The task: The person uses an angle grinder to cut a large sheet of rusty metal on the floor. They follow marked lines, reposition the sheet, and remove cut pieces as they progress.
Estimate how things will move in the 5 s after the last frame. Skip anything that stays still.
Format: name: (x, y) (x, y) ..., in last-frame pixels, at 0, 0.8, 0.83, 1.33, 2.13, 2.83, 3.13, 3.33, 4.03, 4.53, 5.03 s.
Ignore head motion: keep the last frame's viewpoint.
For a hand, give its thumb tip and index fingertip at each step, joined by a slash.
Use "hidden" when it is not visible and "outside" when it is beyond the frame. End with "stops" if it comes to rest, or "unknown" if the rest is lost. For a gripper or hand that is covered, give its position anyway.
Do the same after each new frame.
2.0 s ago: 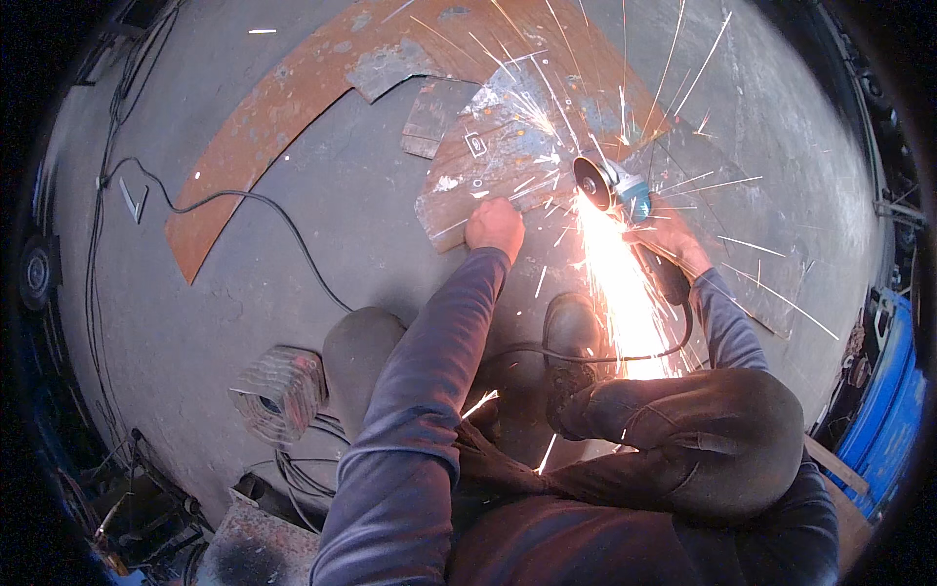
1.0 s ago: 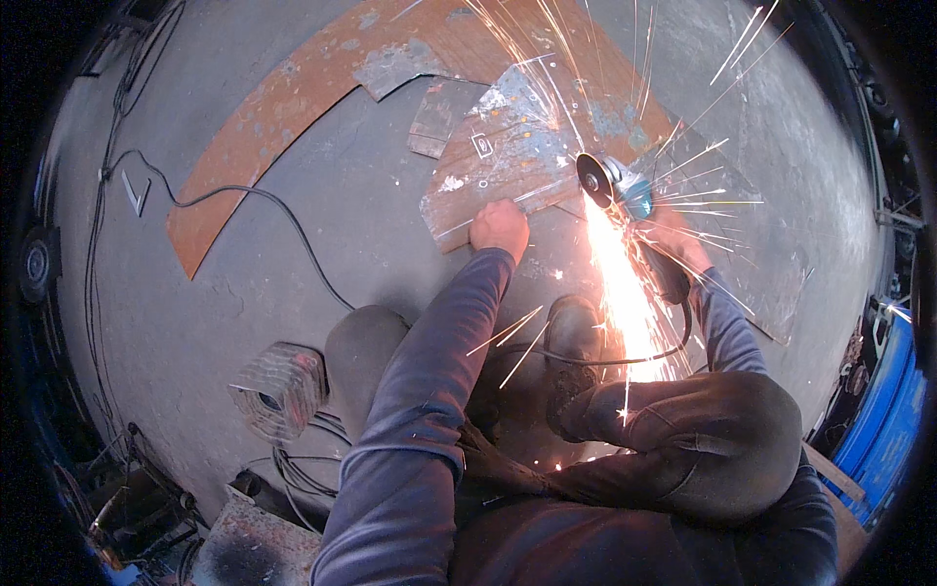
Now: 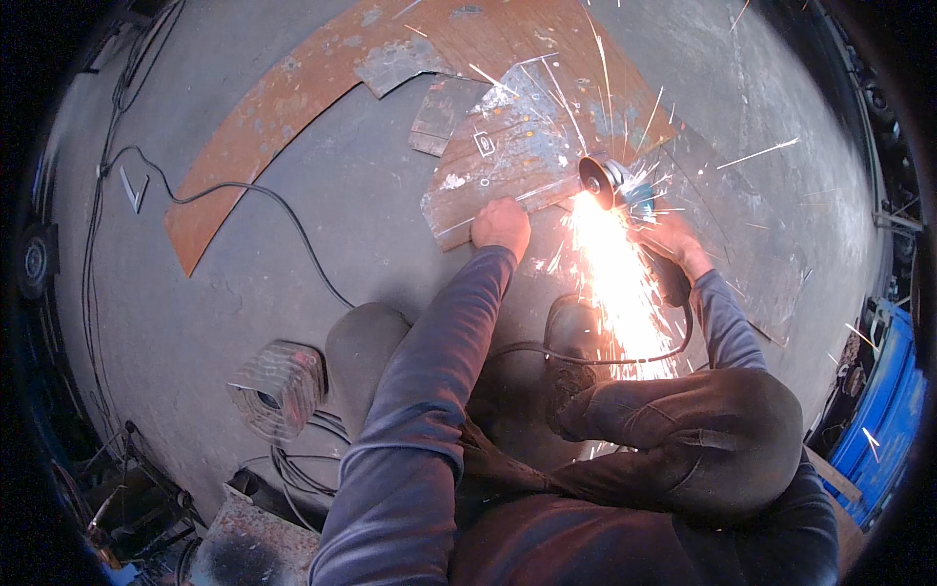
teal angle grinder: (635, 199) (630, 201) (631, 200) (634, 199) (635, 198) (645, 211) (665, 248) (667, 260) (684, 253) (679, 248) (686, 237)
small rusty metal plate with white marked lines: (504, 152) (500, 158) (500, 157) (500, 154) (503, 152) (502, 153) (507, 151) (510, 151) (510, 150) (509, 151) (540, 183)
left hand: (525, 215)/(509, 215) (521, 220)/(505, 220) (521, 220)/(506, 220) (522, 216)/(507, 217) (522, 216)/(506, 216) (524, 211)/(509, 215) (514, 215)/(502, 214) (513, 215)/(496, 211) (428, 163)/(398, 169) (432, 172)/(410, 176) (482, 223)/(455, 220)
right hand: (630, 236)/(639, 203) (627, 236)/(635, 205) (627, 236)/(636, 204) (630, 237)/(640, 203) (630, 233)/(640, 202) (642, 241)/(649, 211) (656, 264)/(658, 246) (658, 273)/(658, 260) (676, 266)/(670, 258) (672, 259)/(663, 248) (680, 249)/(670, 236)

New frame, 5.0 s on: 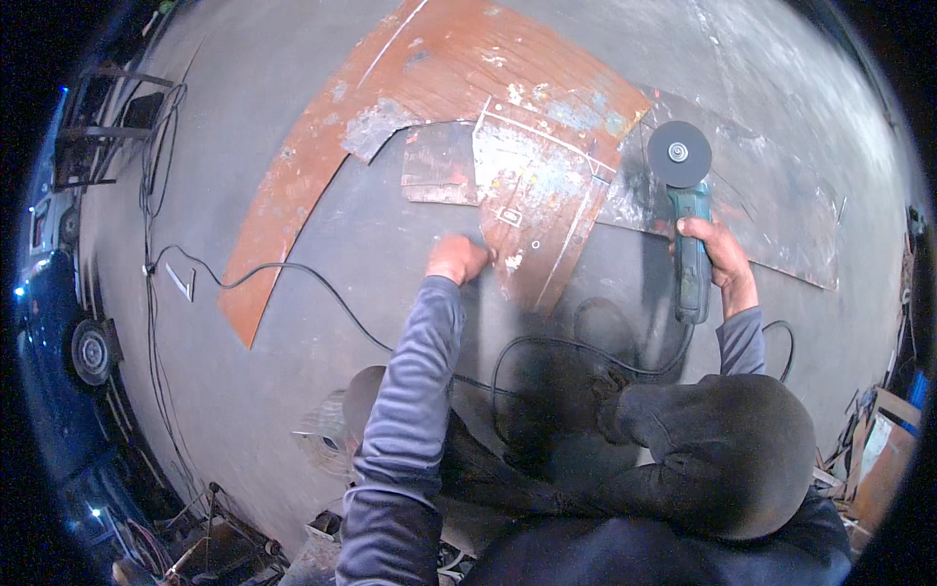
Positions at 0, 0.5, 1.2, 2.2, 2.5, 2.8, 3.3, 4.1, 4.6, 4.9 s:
teal angle grinder: (690, 209) (704, 220) (721, 230) (839, 185) (869, 195) (886, 217) (731, 149) (667, 195) (675, 193) (685, 186)
left hand: (493, 250)/(470, 253) (581, 247)/(576, 236) (597, 232)/(595, 218) (435, 289)/(417, 275) (441, 282)/(430, 272) (434, 272)/(428, 266) (423, 292)/(414, 280) (651, 230)/(635, 230) (656, 239)/(635, 248) (668, 246)/(643, 240)
right hand: (683, 225)/(675, 213) (697, 235)/(690, 228) (712, 239)/(702, 240) (856, 178)/(821, 152) (893, 187)/(854, 154) (907, 204)/(868, 161) (727, 132)/(707, 146) (664, 198)/(650, 203) (670, 191)/(654, 194) (681, 193)/(661, 185)

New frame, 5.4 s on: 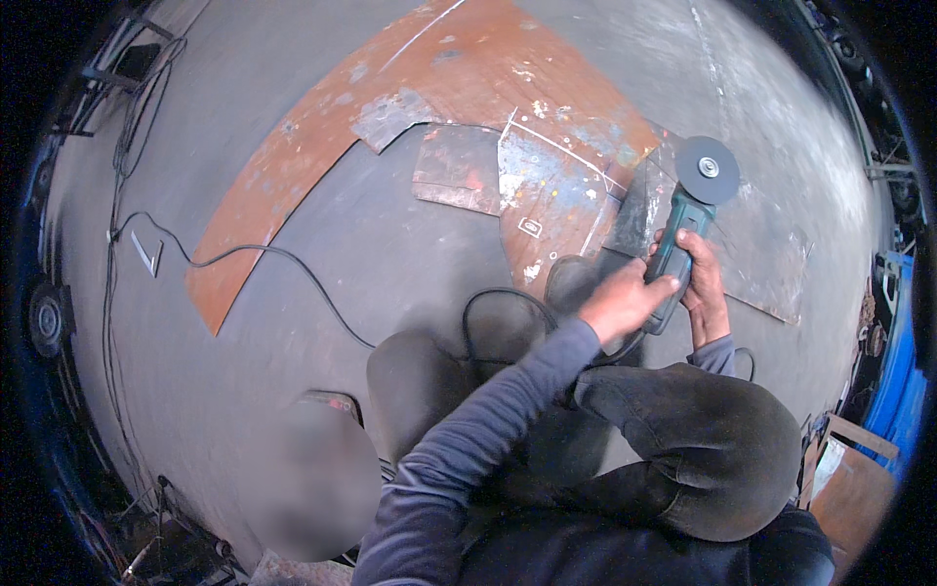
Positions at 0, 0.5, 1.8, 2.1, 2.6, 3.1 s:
teal angle grinder: (688, 223) (674, 223) (659, 221) stops
left hand: (669, 280)/(643, 272) (425, 274)/(395, 256) (415, 280)/(389, 258) stops
right hand: (683, 231)/(664, 231) (665, 240)/(666, 227) (655, 244)/(662, 227) stops

